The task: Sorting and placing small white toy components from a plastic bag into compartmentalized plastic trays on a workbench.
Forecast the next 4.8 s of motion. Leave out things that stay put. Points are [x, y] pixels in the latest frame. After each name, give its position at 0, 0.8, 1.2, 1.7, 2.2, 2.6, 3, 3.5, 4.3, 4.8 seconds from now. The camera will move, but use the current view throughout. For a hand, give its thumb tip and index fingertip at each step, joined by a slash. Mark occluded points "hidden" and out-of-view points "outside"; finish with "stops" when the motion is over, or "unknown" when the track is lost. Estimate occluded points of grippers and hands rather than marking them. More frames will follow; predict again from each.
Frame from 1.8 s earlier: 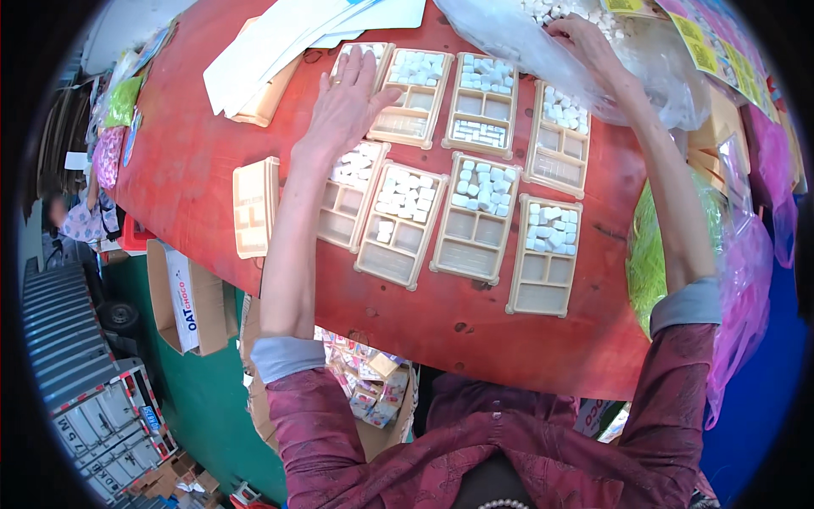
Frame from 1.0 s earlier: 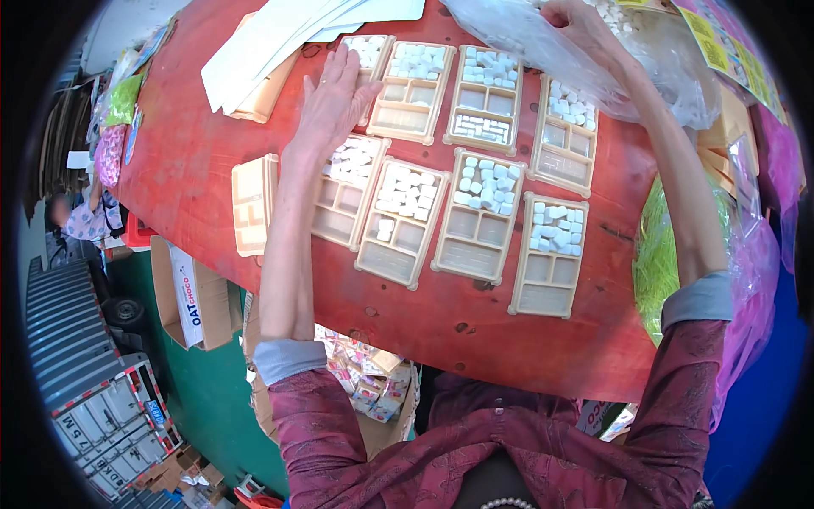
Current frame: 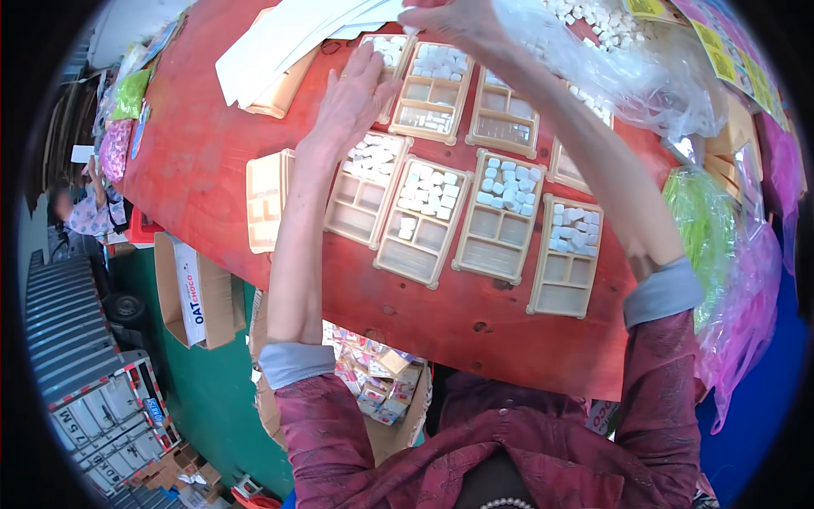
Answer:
left hand: [394, 83]/[377, 51] [400, 76]/[377, 40] [398, 76]/[376, 43] [400, 82]/[379, 50] [405, 76]/[382, 44] [406, 78]/[381, 45] [417, 63]/[391, 35] [412, 78]/[389, 42] [481, 109]/[470, 56] [472, 105]/[452, 53]
right hand: [403, 14]/[406, 14] [392, 20]/[393, 18] [404, 2]/[403, 3] [378, 29]/[374, 23] [383, 24]/[379, 18] outside [559, 11]/[550, 3] [544, 26]/[526, 1] [535, 13]/[530, 11] [528, 15]/[527, 15]

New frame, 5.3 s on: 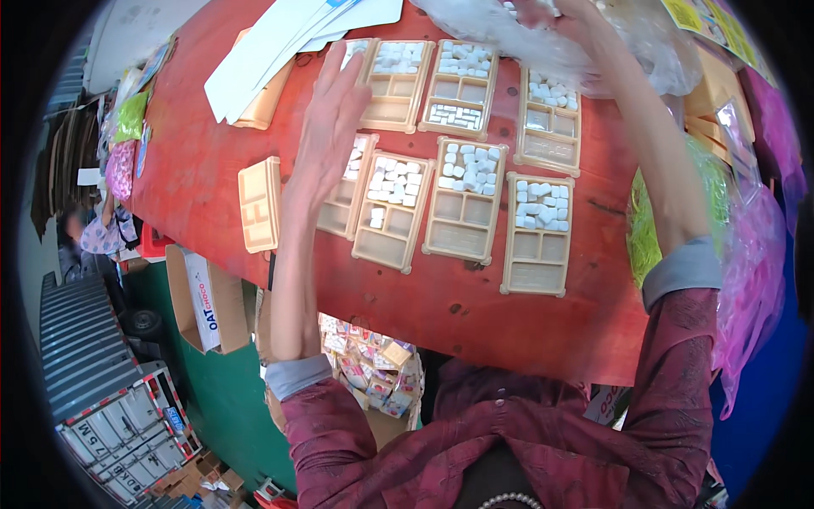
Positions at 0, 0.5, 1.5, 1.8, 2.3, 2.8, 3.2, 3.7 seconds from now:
handful of small white pieces: [544, 8] [571, 8] [455, 129] [442, 203] [457, 227] [470, 248] [450, 286] [460, 302]
left hand: [367, 84]/[359, 51] [421, 231]/[398, 170] [422, 119]/[457, 104] [396, 184]/[424, 167] [365, 235]/[384, 216] [440, 217]/[466, 198] [425, 255]/[449, 245] [444, 272]/[467, 269]
right hand: outside outside [445, 119]/[445, 116] [414, 201]/[423, 192] [376, 260]/[368, 251] [547, 189]/[541, 171] [529, 146]/[526, 137] [513, 72]/[516, 67]

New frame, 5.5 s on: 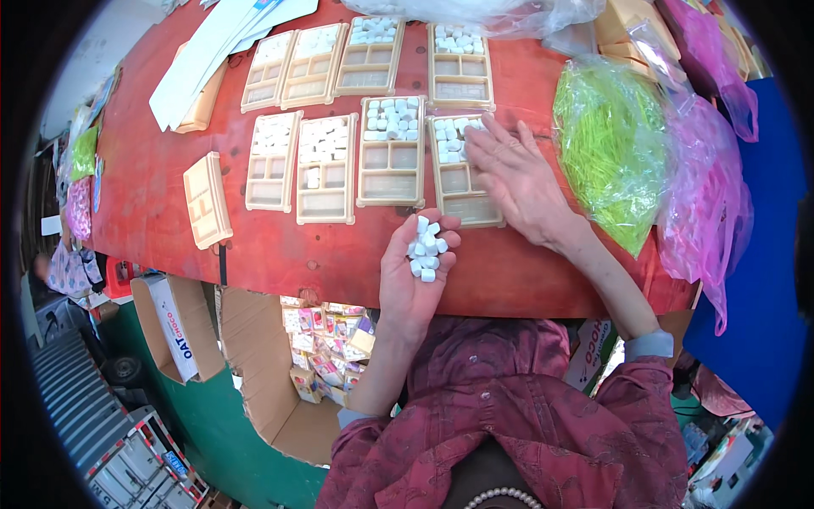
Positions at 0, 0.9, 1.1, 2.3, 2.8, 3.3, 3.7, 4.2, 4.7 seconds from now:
clear plastic bag of white pieces: [483, 13] [483, 13] [483, 13] [483, 13] [483, 13] [483, 13] outside outside outside
handful of small white pieces: hidden [420, 246] [431, 253] hidden hidden [436, 238] [441, 238] stops
right hand: [482, 180]/[471, 140] [475, 177]/[463, 143] [446, 225]/[435, 199] [469, 137]/[469, 133] [466, 153]/[460, 131] [452, 148]/[444, 103] outside outside [435, 9]/[428, 8]

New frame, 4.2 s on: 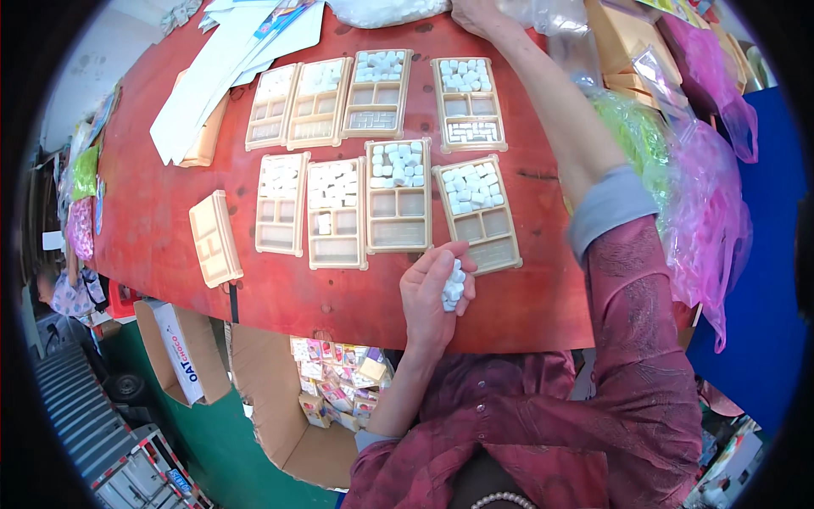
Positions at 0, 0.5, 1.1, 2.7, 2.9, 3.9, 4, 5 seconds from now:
beige compartment tray: [469, 103] [469, 103] [458, 106] [461, 109] [463, 108] [453, 111] stops
right hand: outside [431, 46]/[424, 45] [444, 74]/[442, 68] [449, 62]/[445, 56] [454, 62]/[452, 59] [395, 61]/[397, 61] [395, 61]/[396, 61] [368, 59]/[371, 54]

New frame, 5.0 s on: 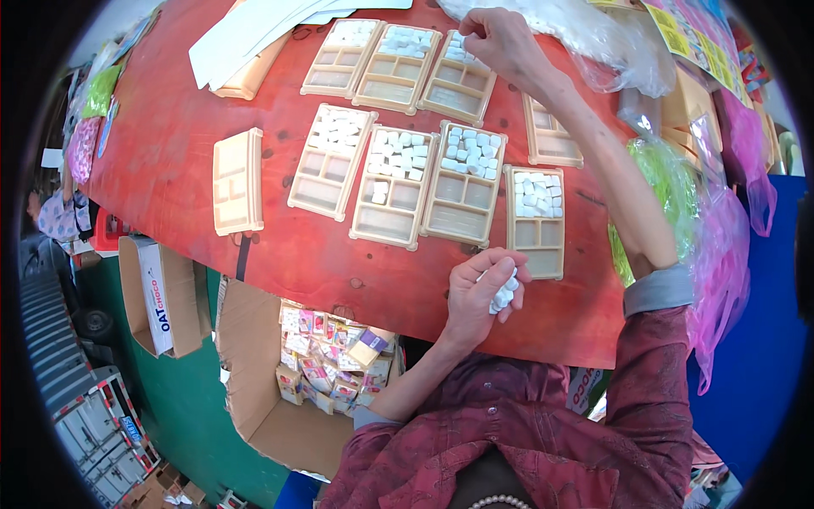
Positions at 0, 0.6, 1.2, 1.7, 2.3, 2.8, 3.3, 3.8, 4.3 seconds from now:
handful of small white pieces: [504, 291] [504, 295] [293, 179] [307, 134] [297, 136] [372, 197] [375, 184] [373, 187] [340, 181]
left hand: [503, 259]/[522, 257] [505, 262]/[526, 259] [303, 150]/[305, 145] [323, 132]/[316, 124] [317, 131]/[313, 131] [383, 202]/[380, 184] [378, 186]/[368, 187] [382, 189]/[376, 180] [362, 178]/[363, 172]
right hand: [467, 37]/[470, 34] [426, 45]/[427, 37] [428, 39]/[428, 40] [475, 136]/[476, 131] [478, 141]/[478, 136] [501, 144]/[495, 133] [476, 167]/[479, 157] [488, 164]/[492, 162] [469, 144]/[469, 148]

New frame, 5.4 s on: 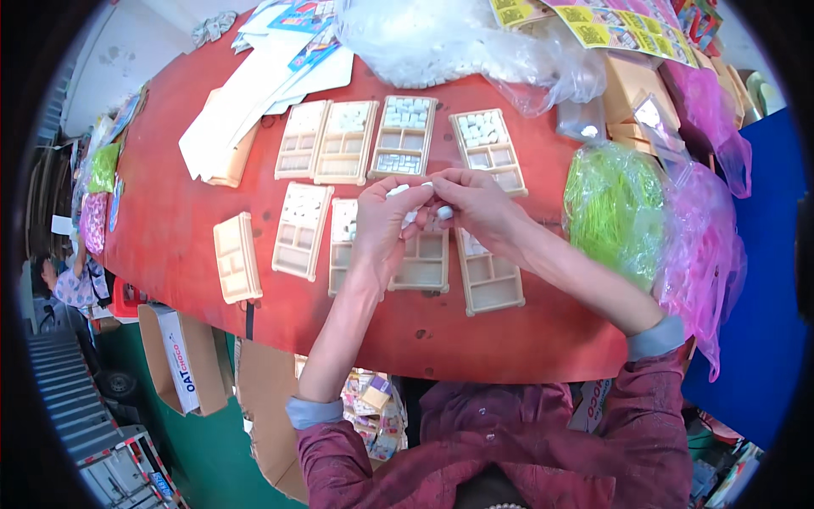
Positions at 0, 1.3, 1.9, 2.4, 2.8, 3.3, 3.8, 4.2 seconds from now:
left hand: [428, 186]/[427, 183] [400, 71]/[393, 61] [430, 273]/[404, 212] [439, 259]/[414, 201] [445, 254]/[417, 196] [443, 263]/[426, 207] [448, 253]/[439, 198] [438, 250]/[431, 194]
right hand: [427, 177]/[417, 189] [416, 54]/[405, 20] [428, 270]/[412, 214] [436, 265]/[429, 210] [443, 231]/[426, 194] [438, 259]/[432, 197] [480, 273]/[477, 216] [468, 272]/[465, 220]

